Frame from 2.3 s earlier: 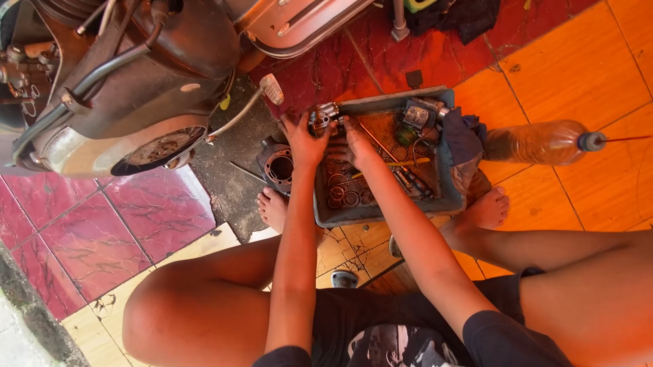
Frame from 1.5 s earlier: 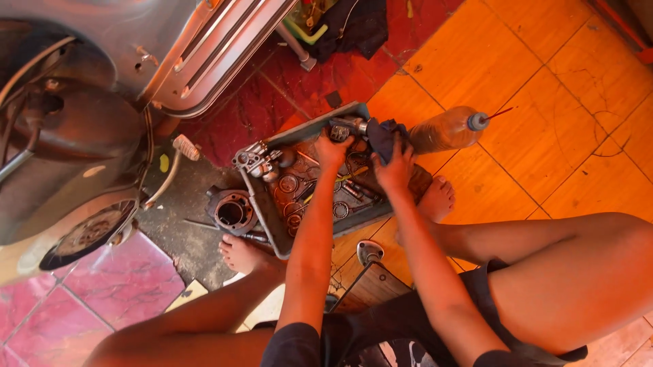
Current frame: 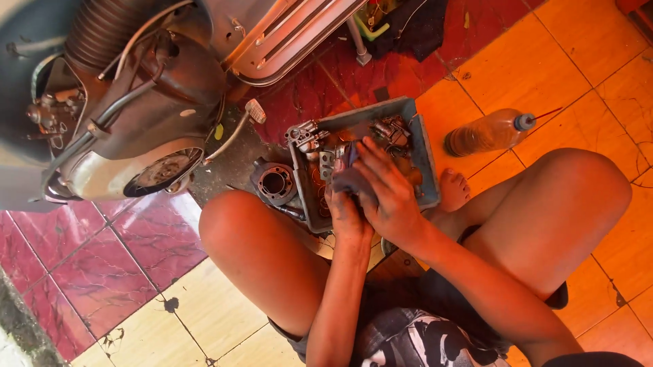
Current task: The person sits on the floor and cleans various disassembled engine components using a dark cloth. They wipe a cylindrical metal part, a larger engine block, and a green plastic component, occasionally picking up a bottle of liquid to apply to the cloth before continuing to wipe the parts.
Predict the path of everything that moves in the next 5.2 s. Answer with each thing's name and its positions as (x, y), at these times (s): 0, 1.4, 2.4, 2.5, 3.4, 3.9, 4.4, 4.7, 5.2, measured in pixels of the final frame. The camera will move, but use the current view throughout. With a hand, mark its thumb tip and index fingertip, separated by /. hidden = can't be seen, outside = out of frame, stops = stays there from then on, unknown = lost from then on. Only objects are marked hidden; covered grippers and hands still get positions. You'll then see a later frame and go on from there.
silver flanged intake manifold: (335, 165) (355, 188) (340, 174) (343, 169) (378, 203) (353, 193) (373, 201) (369, 200) (381, 193)
dark stained cloth: (354, 181) (365, 161) (413, 159) (365, 173) (399, 180) (401, 187) (401, 175) (406, 182) (404, 167)
left hand: (348, 174)/(358, 172) (325, 161)/(350, 146) (303, 168)/(331, 151) (317, 161)/(353, 148) (367, 175)/(391, 180) (327, 167)/(355, 170) (365, 188)/(370, 186) (369, 184)/(377, 182) (370, 169)/(391, 173)
right hand: (361, 185)/(353, 160) (373, 180)/(366, 146) (443, 156)/(432, 165) (368, 200)/(360, 161) (387, 183)/(389, 167) (403, 174)/(407, 172) (413, 183)/(423, 182) (401, 176)/(417, 181) (389, 169)/(415, 175)

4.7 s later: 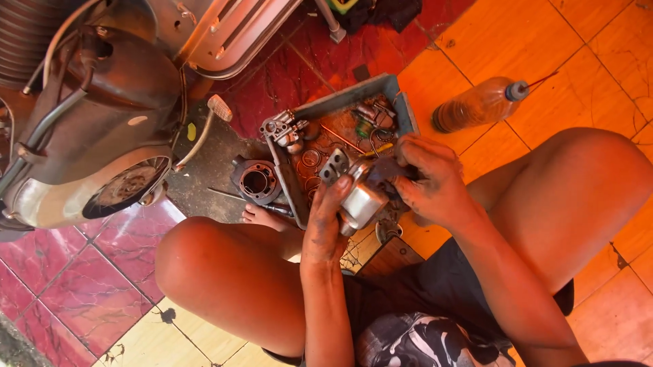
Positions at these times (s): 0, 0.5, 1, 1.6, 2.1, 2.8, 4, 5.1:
silver flanged intake manifold: (355, 196) (366, 188) (344, 177) (333, 169) (338, 178) (338, 171) (322, 178) (319, 180)
dark stained cloth: (393, 173) (389, 158) (407, 177) (368, 172) (365, 154) (365, 147) (352, 193) (345, 191)
left hand: (352, 179)/(363, 174) (350, 164)/(376, 165) (310, 158)/(345, 153) (308, 154)/(334, 150) (310, 146)/(341, 143) (300, 150)/(332, 146) (298, 154)/(329, 157) (278, 169)/(308, 151)
right hand: (386, 168)/(404, 172) (372, 163)/(401, 167) (420, 148)/(429, 142) (373, 194)/(353, 178) (361, 178)/(347, 160) (371, 181)/(352, 165) (367, 204)/(344, 175) (351, 195)/(335, 189)

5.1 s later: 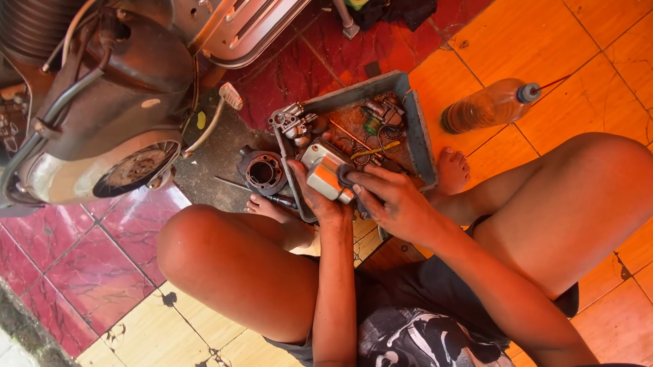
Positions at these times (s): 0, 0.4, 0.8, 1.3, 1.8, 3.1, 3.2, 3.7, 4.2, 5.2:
silver flanged intake manifold: (326, 171) (328, 174) (327, 169) (348, 153) (355, 164) (349, 164) (344, 159) (330, 169) (328, 168) (360, 180)
dark stained cloth: (352, 181) (358, 193) (358, 201) (390, 172) (403, 147) (373, 167) (361, 164) (368, 166) (363, 168) (393, 149)
left hand: (287, 158)/(318, 142) (284, 153)/(318, 146) (288, 152)/(310, 143) (321, 156)/(310, 145) (336, 159)/(345, 142) (317, 157)/(329, 140) (308, 162)/(317, 138) (308, 186)/(300, 159) (301, 185)/(300, 157) (330, 167)/(345, 150)
right hand: (358, 186)/(343, 180) (359, 192)/(342, 182) (359, 199)/(340, 202) (372, 161)/(371, 133) (404, 137)/(395, 123) (385, 180)/(368, 158) (369, 196)/(350, 179) (382, 185)/(363, 162) (365, 191)/(352, 174) (408, 178)/(380, 151)

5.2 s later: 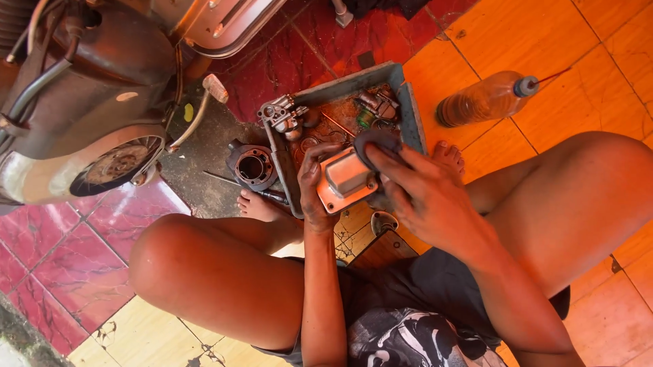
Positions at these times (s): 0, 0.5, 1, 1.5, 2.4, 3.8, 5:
silver flanged intake manifold: (347, 177) (346, 178) (326, 166) (315, 154) (316, 149) (313, 174) (313, 165)
dark stained cloth: (377, 148) (374, 148) (367, 177) (339, 191) (323, 177) (338, 179) (347, 189)
left hand: (315, 165)/(331, 147) (320, 164)/(339, 149) (294, 163)/(308, 157) (310, 156)/(317, 160) (298, 159)/(311, 148) (286, 163)/(318, 158) (279, 152)/(319, 139)
right hand: (394, 178)/(364, 150) (381, 173)/(362, 144) (359, 171)/(348, 172) (336, 215)/(325, 204) (343, 205)/(326, 201) (353, 187)/(338, 175) (350, 212)/(336, 202)

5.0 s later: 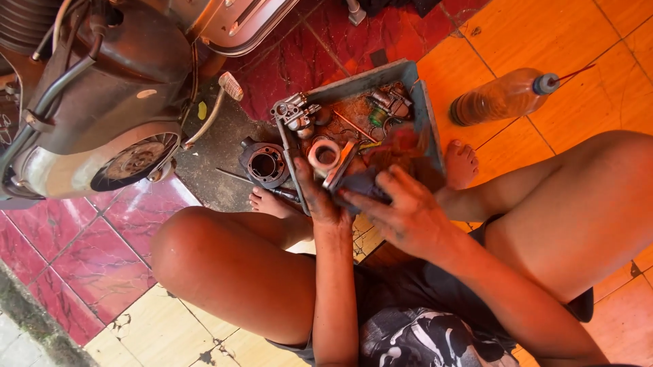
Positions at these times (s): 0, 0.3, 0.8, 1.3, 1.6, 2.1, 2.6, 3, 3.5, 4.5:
silver flanged intake manifold: (330, 161) (330, 165) (320, 171) (351, 191) (341, 183) (342, 177) (336, 161) (332, 162) (328, 159) (294, 162)
dark stained cloth: (363, 187) (357, 195) (423, 138) (396, 181) (392, 154) (387, 180) (388, 176) (368, 174) (355, 168) (331, 163)
left hand: (296, 147)/(336, 136) (308, 161)/(320, 143) (287, 169)/(307, 146) (303, 168)/(329, 145) (300, 165)/(326, 138) (307, 155)/(333, 126) (294, 146)/(339, 138) (305, 147)/(329, 142) (301, 149)/(332, 137) (292, 147)/(278, 156)
right hand: (365, 209)/(353, 199) (362, 194)/(350, 178) (377, 199)/(369, 185) (386, 160)/(386, 159) (384, 172)/(383, 165) (376, 159)/(372, 156) (377, 178)/(373, 176) (371, 180)/(366, 178) (361, 175)/(348, 168) (341, 189)/(326, 172)

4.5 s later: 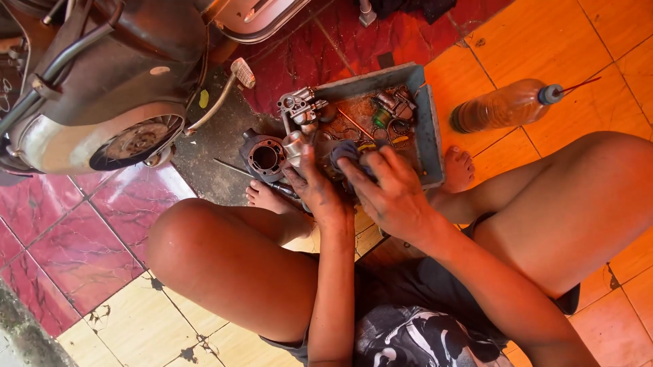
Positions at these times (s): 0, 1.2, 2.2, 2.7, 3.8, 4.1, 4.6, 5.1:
silver flanged intake manifold: (304, 155) (341, 190) (337, 171) (338, 124) (343, 106) (343, 106) (343, 106) hidden
dark stained cloth: (347, 156) (379, 167) (454, 143) (520, 156) (541, 169) (544, 180) (543, 177) (437, 179)
carburetor with green plastic cap: (393, 108) (393, 108) (393, 108) (393, 108) (386, 102) (392, 101) (405, 111) (374, 144)
left hand: (310, 137)/(290, 147) (319, 168)/(346, 151) (323, 158)/(340, 153) (356, 128)/(328, 119) (385, 110)/(358, 129) (369, 105)/(363, 110) (379, 117)/(386, 117) (381, 164)/(355, 143)
right hand: (355, 183)/(342, 165) (386, 172)/(375, 165) (497, 118)/(493, 121) (586, 139)/(590, 139) (639, 185)/(620, 176) (636, 185)/(616, 180) (616, 157)/(595, 146) (417, 197)/(412, 177)

